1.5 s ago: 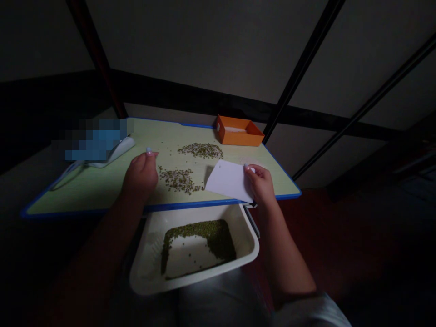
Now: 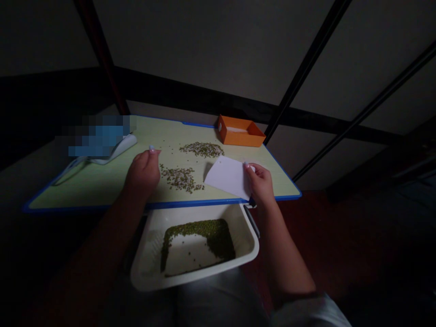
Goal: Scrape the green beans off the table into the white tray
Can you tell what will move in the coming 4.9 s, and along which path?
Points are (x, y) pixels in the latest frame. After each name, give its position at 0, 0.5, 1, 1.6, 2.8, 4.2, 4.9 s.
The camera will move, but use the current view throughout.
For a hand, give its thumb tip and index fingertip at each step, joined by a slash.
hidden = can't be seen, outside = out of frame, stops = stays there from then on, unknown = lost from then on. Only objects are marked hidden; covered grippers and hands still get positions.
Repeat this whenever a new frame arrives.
white plastic scraper card: (228, 176) (224, 174) (229, 179) (229, 182) (218, 210) (252, 186) (233, 199)
left hand: (165, 153)/(159, 150) (165, 153)/(158, 150) (164, 152)/(159, 151) (164, 152)/(159, 151) (158, 147)/(161, 152) (153, 150)/(162, 151) (152, 149)/(160, 151)
right hand: (243, 164)/(242, 170) (237, 163)/(237, 169) (241, 165)/(242, 171) (241, 167)/(241, 174) (241, 226)/(228, 223) (262, 201)/(255, 192) (247, 219)/(239, 209)

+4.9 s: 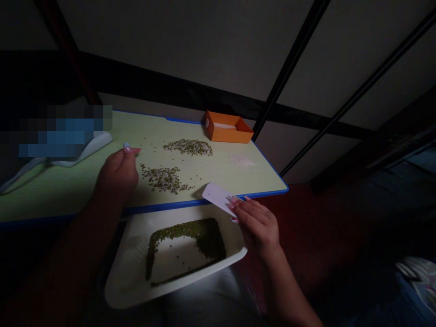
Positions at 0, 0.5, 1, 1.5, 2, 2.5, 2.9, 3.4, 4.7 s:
white plastic scraper card: (221, 199) (212, 202) (210, 195) (227, 179) (210, 175) (219, 177) (227, 181) stops
left hand: (128, 148)/(140, 150) (127, 149)/(138, 149) (129, 149)/(141, 150) (128, 148)/(141, 150) (129, 149)/(141, 151) (140, 149)/(141, 150) (130, 150)/(143, 151) (129, 149)/(143, 151) (133, 146)/(141, 151)
right hand: (236, 219)/(227, 209) (231, 219)/(220, 209) (224, 213)/(213, 202) (241, 188)/(231, 182) (225, 178)/(215, 178) (230, 177)/(223, 180) (236, 181)/(229, 183) (236, 183)/(229, 185) (235, 183)/(228, 187)

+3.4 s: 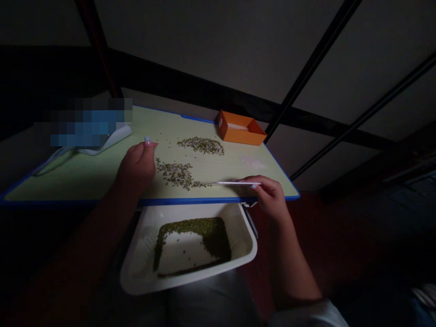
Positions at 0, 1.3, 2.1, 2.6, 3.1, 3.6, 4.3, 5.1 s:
left hand: (148, 142)/(159, 145) (152, 140)/(158, 144) (155, 142)/(158, 144) (157, 142)/(159, 145) (161, 145)/(158, 143) (149, 143)/(160, 146) (149, 143)/(160, 146) (157, 141)/(159, 145)

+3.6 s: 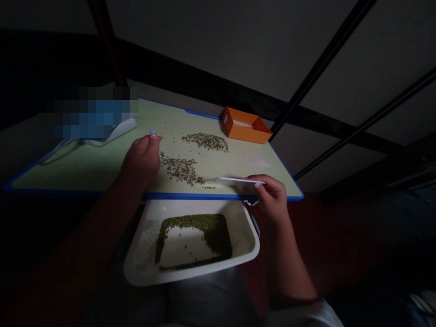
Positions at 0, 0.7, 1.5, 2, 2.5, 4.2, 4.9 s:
white plastic scraper card: (240, 180) (240, 180) (239, 181) (238, 180) (238, 183) (220, 178) (259, 167)
right hand: (252, 181)/(243, 184) (252, 182)/(246, 184) (251, 183)/(244, 185) (249, 183)/(242, 185) (249, 186)/(241, 187) (236, 160)/(235, 169) (281, 164)/(278, 169)

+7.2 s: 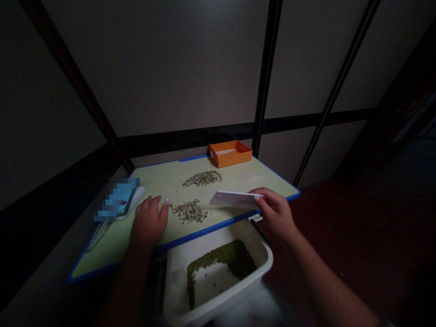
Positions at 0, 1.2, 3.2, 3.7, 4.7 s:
white plastic scraper card: (237, 200) (203, 183) (231, 157) (228, 160) (209, 181)
left hand: (166, 204)/(163, 199) (161, 184)/(153, 179) unknown
right hand: (252, 193)/(249, 199) (207, 177)/(204, 179) (242, 152)/(237, 154) (237, 154)/(235, 152) (212, 173)/(215, 172)

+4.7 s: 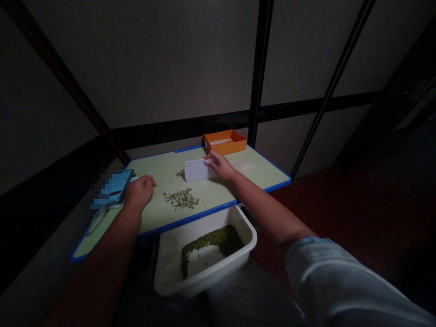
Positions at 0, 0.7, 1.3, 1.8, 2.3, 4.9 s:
white plastic scraper card: (200, 170) (198, 169) (197, 169) (199, 171) (173, 174) (208, 173)
right hand: (203, 162)/(207, 160) (203, 161)/(206, 161) (203, 161)/(205, 161) (203, 162)/(206, 162) (179, 166)/(181, 164) (207, 162)/(208, 162)

